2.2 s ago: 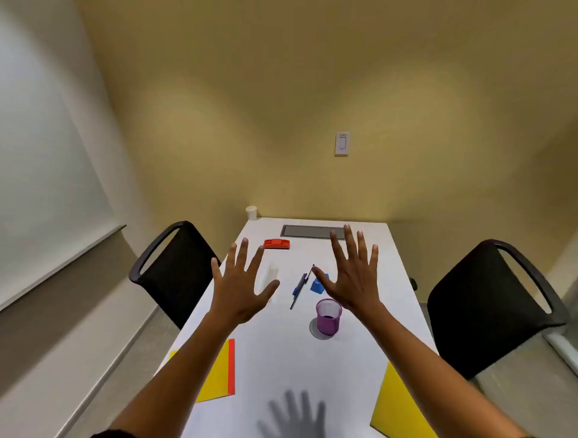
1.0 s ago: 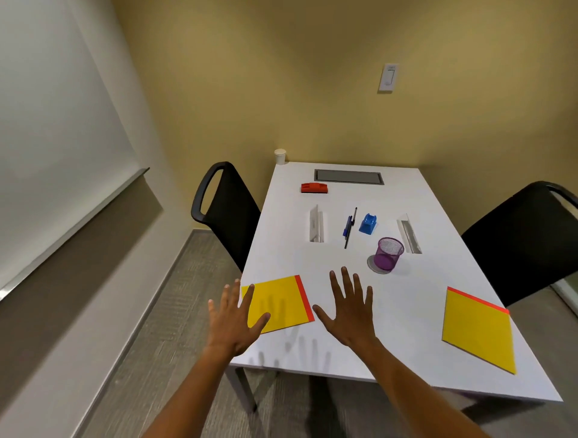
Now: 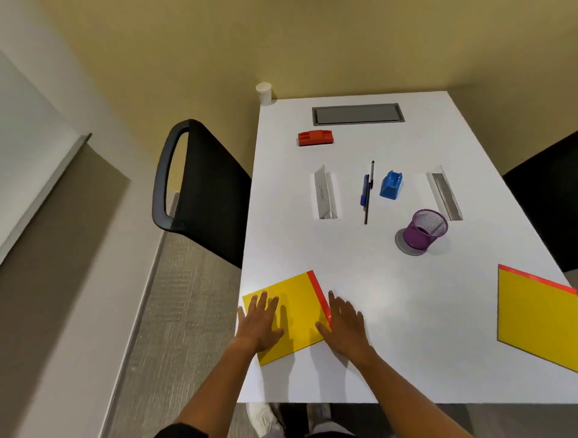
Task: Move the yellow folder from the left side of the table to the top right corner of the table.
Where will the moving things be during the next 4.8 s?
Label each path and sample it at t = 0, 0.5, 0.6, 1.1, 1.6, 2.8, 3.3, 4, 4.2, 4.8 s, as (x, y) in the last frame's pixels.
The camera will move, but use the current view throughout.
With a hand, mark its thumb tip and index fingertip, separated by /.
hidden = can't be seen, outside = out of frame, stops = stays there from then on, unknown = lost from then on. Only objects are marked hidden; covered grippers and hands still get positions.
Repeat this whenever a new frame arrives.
yellow folder with red edge: (287, 315) (289, 319) (289, 320) (290, 322) (282, 288) (82, 236) (69, 199) (159, 99) (185, 92) (230, 68)
left hand: (283, 329)/(275, 295) (270, 330)/(272, 291) (270, 331)/(272, 291) (278, 317)/(265, 284) (246, 283)/(250, 286) (12, 282)/(7, 249) (11, 233)/(19, 226) (120, 107)/(126, 102) (151, 97)/(157, 93) (211, 70)/(216, 67)
right hand: (316, 320)/(334, 291) (316, 312)/(330, 292) (315, 308)/(331, 293) (310, 296)/(308, 290) (293, 248)/(297, 246) (101, 239)/(103, 231) (78, 199)/(79, 194) (167, 102)/(172, 101) (195, 98)/(198, 96) (238, 83)/(245, 81)

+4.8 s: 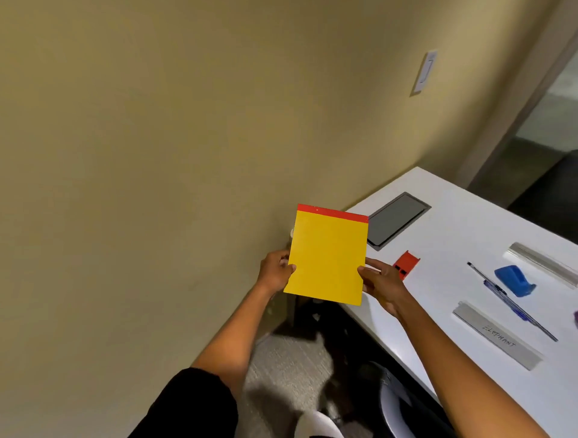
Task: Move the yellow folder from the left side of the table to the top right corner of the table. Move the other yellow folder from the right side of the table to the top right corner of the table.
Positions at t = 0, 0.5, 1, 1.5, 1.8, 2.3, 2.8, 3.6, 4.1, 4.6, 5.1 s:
yellow folder with red edge: (328, 255) (354, 243) (356, 237) (347, 243) (343, 243) (341, 241) (344, 238) (338, 230) stops
left hand: (294, 270)/(300, 263) (324, 235)/(326, 230) (337, 205)/(336, 199) (338, 211)/(337, 202) (336, 210)/(335, 198) (335, 208)/(333, 197) (346, 203)/(341, 193) (385, 240)/(384, 218) (535, 345)/(537, 304) outside unknown
right hand: (359, 271)/(356, 261) (376, 253)/(376, 246) (373, 238)/(375, 237) (360, 240)/(361, 238) (356, 241)/(354, 243) (355, 246)/(353, 240) (366, 228)/(380, 229) (423, 262)/(466, 256) outside unknown

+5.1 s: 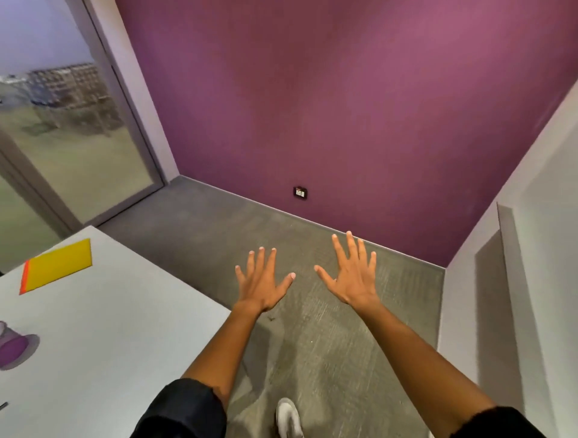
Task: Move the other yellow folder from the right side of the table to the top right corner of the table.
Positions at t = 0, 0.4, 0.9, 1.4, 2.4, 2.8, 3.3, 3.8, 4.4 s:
yellow folder with red edge: (57, 266) (57, 266) (57, 266) (57, 266) (57, 266) (57, 266) (57, 266) (67, 264) (80, 260)
left hand: (293, 273)/(273, 248) (314, 207)/(299, 192) (294, 171)/(280, 162) (254, 151)/(237, 147) (119, 204)/(95, 214) (79, 227)/(57, 244) (68, 243)/(53, 263) (63, 247)/(50, 268) (85, 248)/(83, 251)
right hand: (318, 266)/(337, 236) (329, 203)/(345, 184) (301, 163)/(311, 148) (261, 143)/(263, 130) (122, 189)/(111, 176) (78, 216)/(59, 210) (62, 241)/(43, 243) (45, 242)/(47, 245) (66, 238)/(65, 243)

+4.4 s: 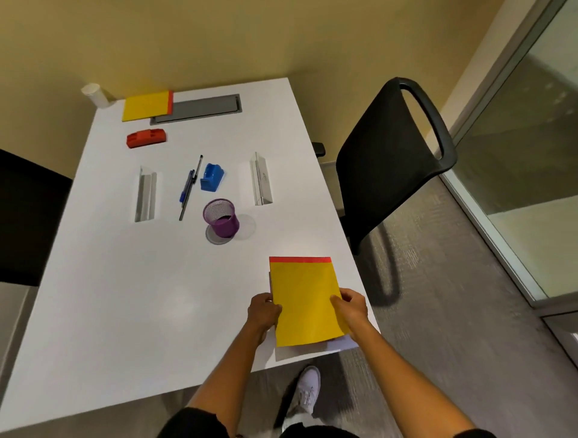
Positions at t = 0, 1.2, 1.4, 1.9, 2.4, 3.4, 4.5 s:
yellow folder with red edge: (306, 300) outside outside outside outside outside (21, 90)
left hand: (278, 311)/(282, 307) outside outside outside outside outside (5, 83)/(9, 82)
right hand: (333, 296)/(332, 293) outside outside outside outside outside (28, 100)/(30, 98)

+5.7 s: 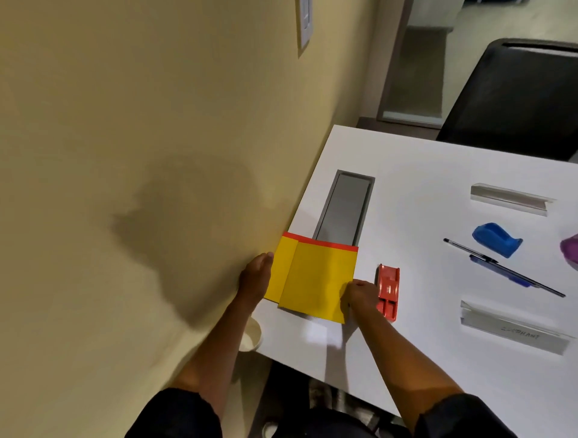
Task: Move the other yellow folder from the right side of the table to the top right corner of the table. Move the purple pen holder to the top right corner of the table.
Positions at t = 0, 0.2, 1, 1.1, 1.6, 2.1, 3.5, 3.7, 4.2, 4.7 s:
yellow folder with red edge: (319, 279) (315, 279) (301, 272) (301, 272) (304, 272) (299, 269) stops
left hand: (271, 254)/(278, 258) (267, 248)/(268, 248) (265, 243)/(266, 245) (266, 243)/(266, 244) (275, 252)/(272, 246) (317, 298)/(295, 276) outside outside outside outside
right hand: (351, 291)/(349, 285) (344, 300)/(343, 289) (325, 290)/(324, 287) (323, 290)/(322, 287) (330, 285)/(336, 278) (352, 299)/(379, 270) outside outside unknown

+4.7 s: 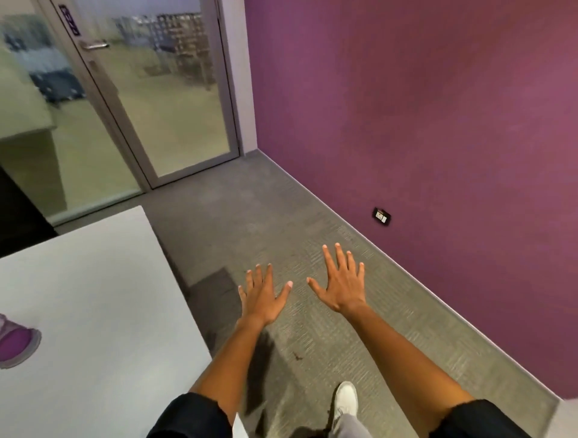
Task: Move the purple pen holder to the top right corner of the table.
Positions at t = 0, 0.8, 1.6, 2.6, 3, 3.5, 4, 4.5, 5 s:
purple mesh pen holder: (11, 340) (11, 340) (11, 340) (4, 343) (23, 314) (80, 255) (112, 183) (110, 146) (70, 134)
left hand: (290, 283)/(268, 263) (229, 219)/(205, 220) (58, 294)/(19, 325) (9, 312)/outside (32, 288)/(15, 311) (99, 232)/(75, 251) (124, 170)/(105, 175) (120, 139)/(105, 140) (79, 130)/(65, 131)
right hand: (309, 277)/(328, 245) (243, 209)/(242, 185) (78, 270)/(55, 252) (11, 324)/outside (30, 294)/(4, 305) (100, 235)/(71, 241) (130, 176)/(107, 172) (123, 141)/(109, 137) (78, 128)/(66, 124)

